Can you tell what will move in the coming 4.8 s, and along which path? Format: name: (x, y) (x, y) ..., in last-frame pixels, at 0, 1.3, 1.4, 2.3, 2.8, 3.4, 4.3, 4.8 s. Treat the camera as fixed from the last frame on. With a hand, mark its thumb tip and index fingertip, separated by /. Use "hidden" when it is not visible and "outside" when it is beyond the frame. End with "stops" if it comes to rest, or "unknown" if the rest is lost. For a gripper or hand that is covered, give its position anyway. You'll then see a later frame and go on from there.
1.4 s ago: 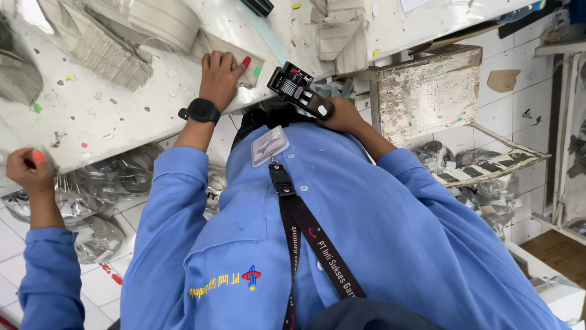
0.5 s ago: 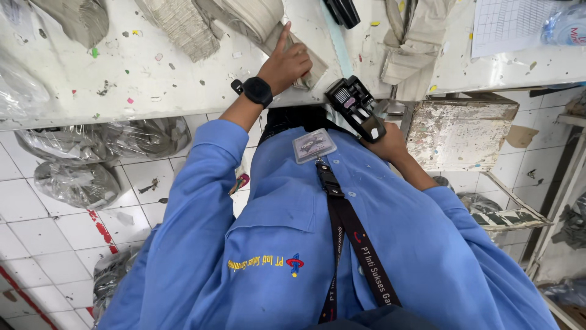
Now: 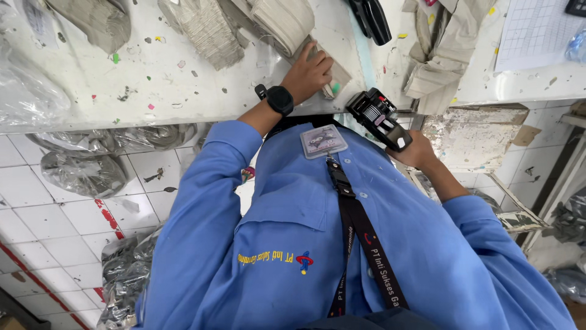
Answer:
black label gun with dark roll cover: (378, 117) (374, 114) (365, 105) (380, 112) stops
left hand: (327, 64)/(320, 76) (325, 61)/(329, 72) (325, 61)/(334, 65) (326, 61)/(326, 73) stops
right hand: (387, 150)/(397, 145) (384, 145)/(388, 137) (375, 137)/(377, 129) (391, 144)/(391, 138) (395, 145)/(396, 139) (395, 147)/(399, 144) (390, 147)/(393, 142) (390, 145)/(396, 140)

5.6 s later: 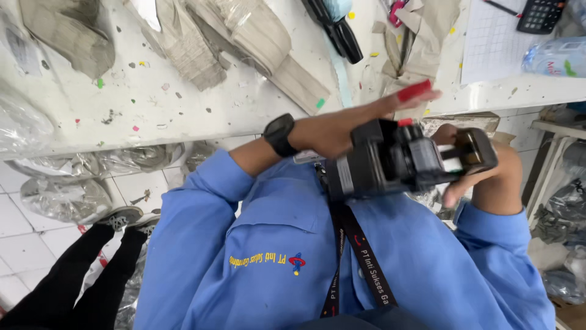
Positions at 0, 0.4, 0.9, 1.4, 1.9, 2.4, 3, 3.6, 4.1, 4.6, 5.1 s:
black label gun with dark roll cover: (403, 158) (404, 116) (481, 124) (545, 153) (552, 165) (541, 165) (539, 160) (533, 153) stops
left hand: (383, 155)/(426, 90) (381, 147)/(385, 91) (438, 157)/(464, 97) (486, 172)/(548, 120) (489, 177)/(540, 131) (486, 179)/(536, 131) (477, 180)/(529, 130) (476, 167)/(525, 121) (478, 169)/(531, 129) (476, 166)/(532, 124) (478, 173)/(530, 126)
right hand: (455, 204)/(440, 160) (472, 138)/(442, 132) (533, 139)/(500, 148) (577, 176)/(534, 187) outside/(545, 183) (581, 177)/(536, 189) outside/(545, 198) outside/(527, 190) (570, 191)/(524, 185) (547, 187)/(544, 165) (553, 188)/(535, 169)

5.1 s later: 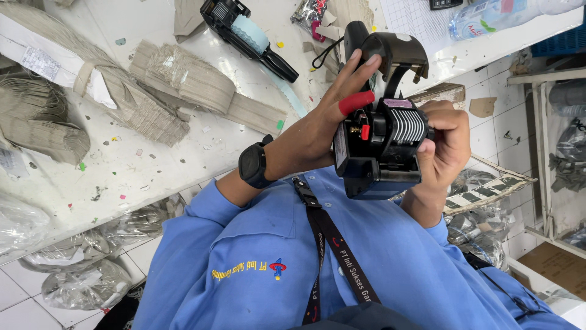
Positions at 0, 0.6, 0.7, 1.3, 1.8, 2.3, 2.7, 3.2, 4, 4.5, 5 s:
black label gun with dark roll cover: (382, 119) (377, 120) (374, 118) (385, 92) (278, 1) outside outside outside (321, 21) (338, 56) (323, 146)
bundle of beige fabric strips with green sticker: (196, 82) (196, 82) (196, 82) (196, 82) (196, 82) (196, 82) (196, 82) (196, 82) (196, 82) (225, 98) (197, 79)
left hand: (368, 147)/(375, 99) (368, 149)/(368, 98) (362, 148)/(364, 95) (328, 131)/(313, 77) (203, 91)/(171, 75) (208, 89)/(172, 76) (207, 90)/(172, 77) (208, 93)/(174, 80) (207, 101)/(180, 97) (249, 121)/(248, 125) (329, 167)/(300, 97)
right hand: (428, 140)/(422, 129) (437, 132)/(417, 134) (448, 139)/(411, 128) (401, 122)/(428, 90) (290, 30)/(309, 9) (255, 55)/(270, 27) (246, 54)/(256, 30) (292, 28)/outside (327, 50)/(339, 41) (339, 77)/(361, 85) (348, 94)/(349, 43)

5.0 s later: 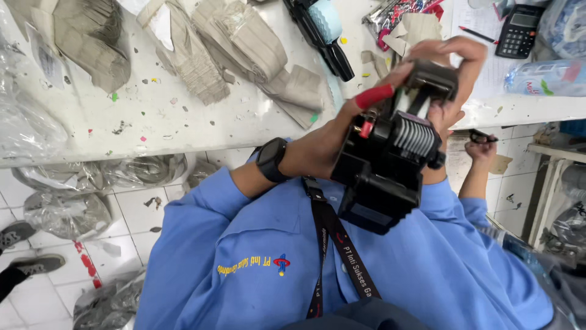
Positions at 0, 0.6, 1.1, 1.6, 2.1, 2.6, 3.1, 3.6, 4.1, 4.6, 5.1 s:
black label gun with dark roll cover: (396, 147) (443, 129) (466, 141) (418, 78) outside outside stops
black label gun with blue label roll: (320, 29) (320, 29) (320, 29) (320, 29) (320, 29) (315, 13) hidden (532, 137) (566, 158) (527, 182) (439, 166)
left hand: (379, 171)/(383, 93) (422, 152)/(444, 104) (448, 160)/(479, 119) (330, 114)/(332, 70) (275, 66)/(267, 45) (271, 71)/(258, 34) (373, 120)/(353, 63) (428, 151)/(446, 87) (490, 186)/(539, 130) (500, 205)/(545, 166) (427, 208)/(454, 127)
right hand: (430, 104)/(442, 57) (513, 148)/(480, 149) (523, 181)/(500, 163) (416, 112)/(452, 91) (341, 19)/(365, 8) (325, 58)/(353, 49) (483, 126)/(424, 95) (535, 130)/(498, 132) (583, 200)/(558, 174) outside/(541, 207) (450, 203)/(469, 121)

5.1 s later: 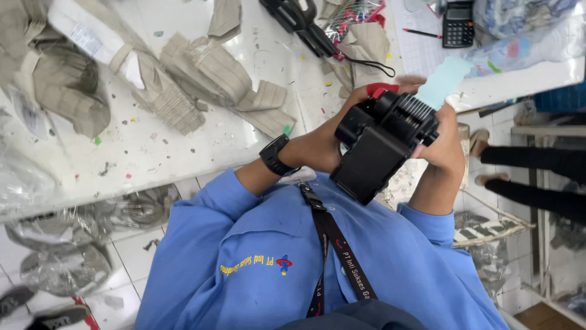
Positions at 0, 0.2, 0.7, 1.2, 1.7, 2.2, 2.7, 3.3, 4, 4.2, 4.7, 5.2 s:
black label gun with blue label roll: (389, 133) (362, 104) (322, 94) (316, 95) (318, 94) (318, 94) (318, 94) (318, 94) (313, 88) (299, 85) stops
bundle of beige fabric strips with green sticker: (218, 75) (218, 75) (218, 75) (241, 87) (224, 91) outside outside stops
tied beige fabric bundle with long white paper: (126, 60) (126, 60) (126, 60) (126, 60) (126, 60) (112, 52) (146, 68) (194, 99) (205, 103) (208, 96) (205, 80) (181, 76)
thick tied beige fabric bundle with paper tag: (364, 55) (364, 55) (364, 55) (364, 55) (364, 55) (364, 55) (364, 55) (364, 55) (364, 55) (364, 55) (405, 106) (247, 39)
left hand: (377, 167)/(380, 86) (318, 132)/(303, 85) (259, 117)/(256, 107) (260, 119)/(238, 84) (225, 86)/(206, 99) (135, 53)/(106, 34) (150, 67)/(94, 49) (126, 75)/(105, 81) (189, 83)/(142, 103) (210, 87)/(153, 89) (213, 88)/(173, 75) (224, 58)/(218, 32)
right hand: (401, 161)/(406, 88) (356, 125)/(394, 125) (316, 117)/(339, 105) (311, 112)/(319, 97) (211, 114)/(228, 103) outside outside (208, 124)/(209, 86) (295, 75)/(302, 56) (373, 89)/(391, 85) (421, 108)/(430, 94) (302, 77)/(296, 37)

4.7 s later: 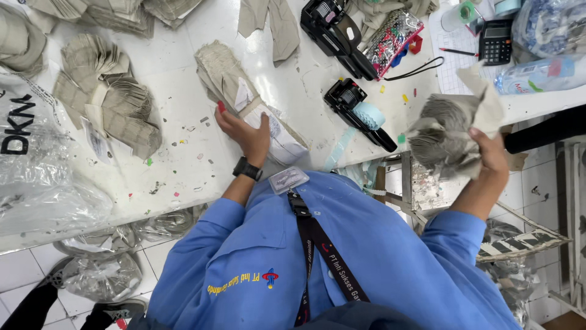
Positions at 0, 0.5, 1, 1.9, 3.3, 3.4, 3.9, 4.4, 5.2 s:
tied beige fabric bundle with long white paper: (250, 105) (231, 103) (231, 103) (228, 101) (249, 122) (249, 122) (249, 122) (239, 106) (153, 95)
thick tied beige fabric bundle with paper tag: (453, 128) (307, 74) (270, 69) (278, 24) (200, 41) (202, 43) (179, 23) (298, 36) (251, 61)
left hand: (262, 114)/(226, 104) (298, 100)/(287, 73) (268, 92)/(221, 39) (245, 120)/(220, 96) (181, 25)/(188, 24) (174, 24)/(189, 33) (182, 18)/outside (303, 144)/(289, 118) (243, 130)/(183, 73)
right hand: (469, 130)/(475, 114) (355, 106)/(347, 67) (294, 83)/(291, 61) (285, 26)/(294, 0) (241, 67)/(231, 69) (237, 67)/(226, 64) (246, 53)/(237, 25) (302, 45)/(316, 15) (251, 34)/(253, 17)

